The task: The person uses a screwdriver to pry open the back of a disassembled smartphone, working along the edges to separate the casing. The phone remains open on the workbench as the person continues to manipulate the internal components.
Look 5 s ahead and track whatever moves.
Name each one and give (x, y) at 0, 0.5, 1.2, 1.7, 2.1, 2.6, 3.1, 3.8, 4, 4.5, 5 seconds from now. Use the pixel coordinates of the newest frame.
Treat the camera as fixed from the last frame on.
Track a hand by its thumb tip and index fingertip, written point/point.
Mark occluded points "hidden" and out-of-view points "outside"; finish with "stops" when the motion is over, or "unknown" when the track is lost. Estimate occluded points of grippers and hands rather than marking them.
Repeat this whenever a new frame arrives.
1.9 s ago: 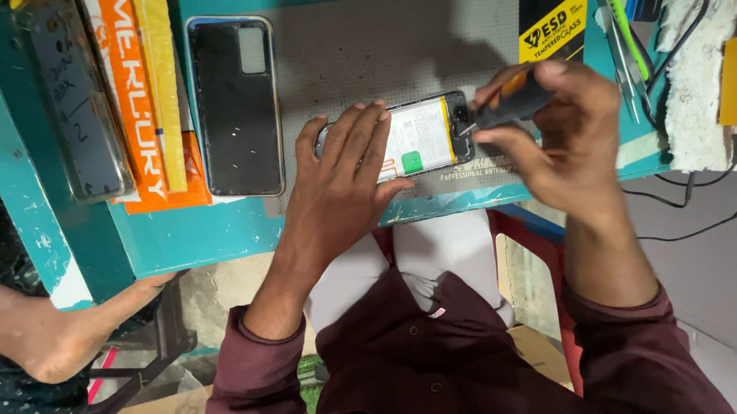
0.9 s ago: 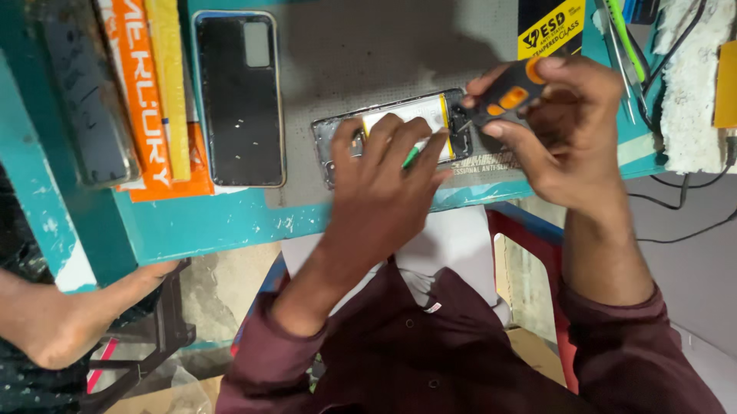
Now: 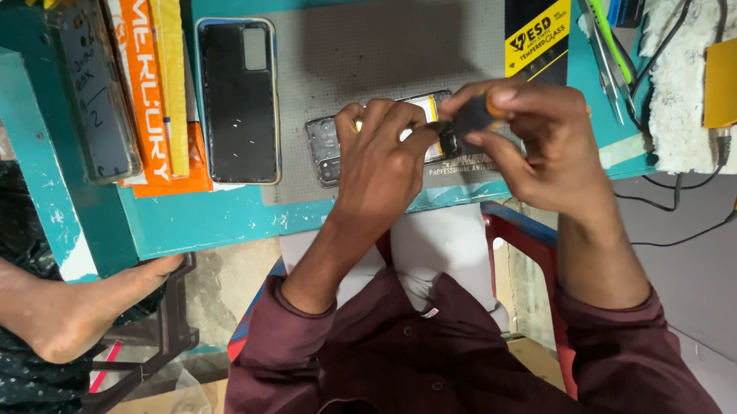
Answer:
black and orange screwdriver: (479, 113) (533, 89) (586, 52) (511, 86) (501, 105) (495, 104) (501, 95) (502, 101) (502, 110) (491, 100) (503, 103)
left hand: (423, 141)/(435, 135) (450, 148)/(445, 130) (278, 117)/(284, 107) (225, 143)/(243, 122) (228, 136)/(234, 117) (295, 150)/(307, 126) (353, 165)/(367, 142) (368, 167)/(369, 143) (368, 169)/(369, 144) (382, 179)/(370, 148) (387, 188)/(371, 153)
right hand: (462, 143)/(492, 91) (480, 120)/(582, 60) (504, 105)/(592, 36) (469, 122)/(540, 58) (462, 133)/(516, 83) (459, 138)/(516, 87) (458, 129)/(513, 79) (464, 131)/(520, 78) (478, 144)/(528, 93) (471, 128)/(502, 77) (464, 145)/(516, 86)

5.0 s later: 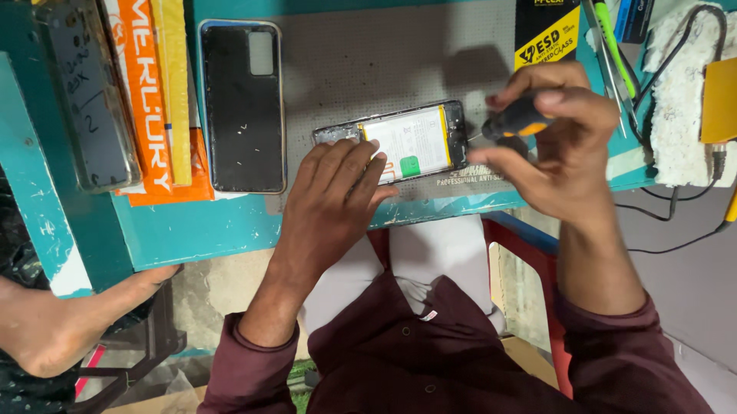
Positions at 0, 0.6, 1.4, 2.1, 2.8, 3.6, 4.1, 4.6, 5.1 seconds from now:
black and orange screwdriver: (521, 116) (521, 113) (517, 105) (524, 105) (512, 103) (527, 113) (515, 110) (519, 105) (544, 133)
right hand: (476, 155)/(539, 101) (483, 158)/(536, 104) (474, 142)/(540, 88) (486, 139)/(548, 78) (490, 133)/(532, 79) (481, 150)/(558, 95) (488, 147)/(543, 93) (473, 147)/(551, 89) (490, 155)/(593, 129)

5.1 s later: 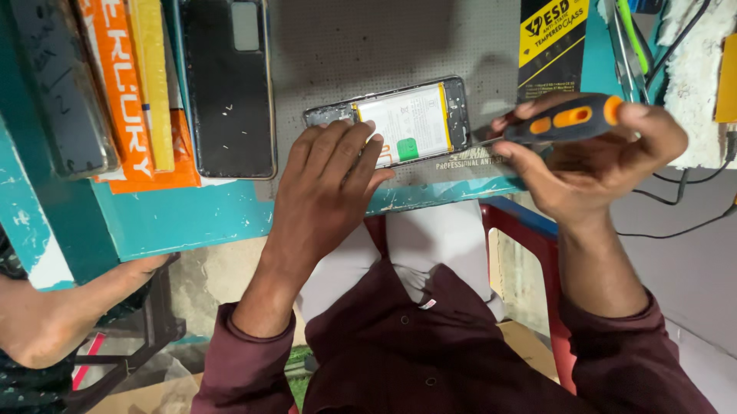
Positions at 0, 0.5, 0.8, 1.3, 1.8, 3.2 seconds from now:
black and orange screwdriver: (557, 120) (542, 138) (533, 140) (533, 136) (523, 135) (526, 135)
right hand: (496, 144)/(614, 117) (479, 153)/(582, 135) (472, 154)/(559, 136) (469, 157)/(558, 133) (473, 155)/(553, 126) (490, 162)/(546, 123)

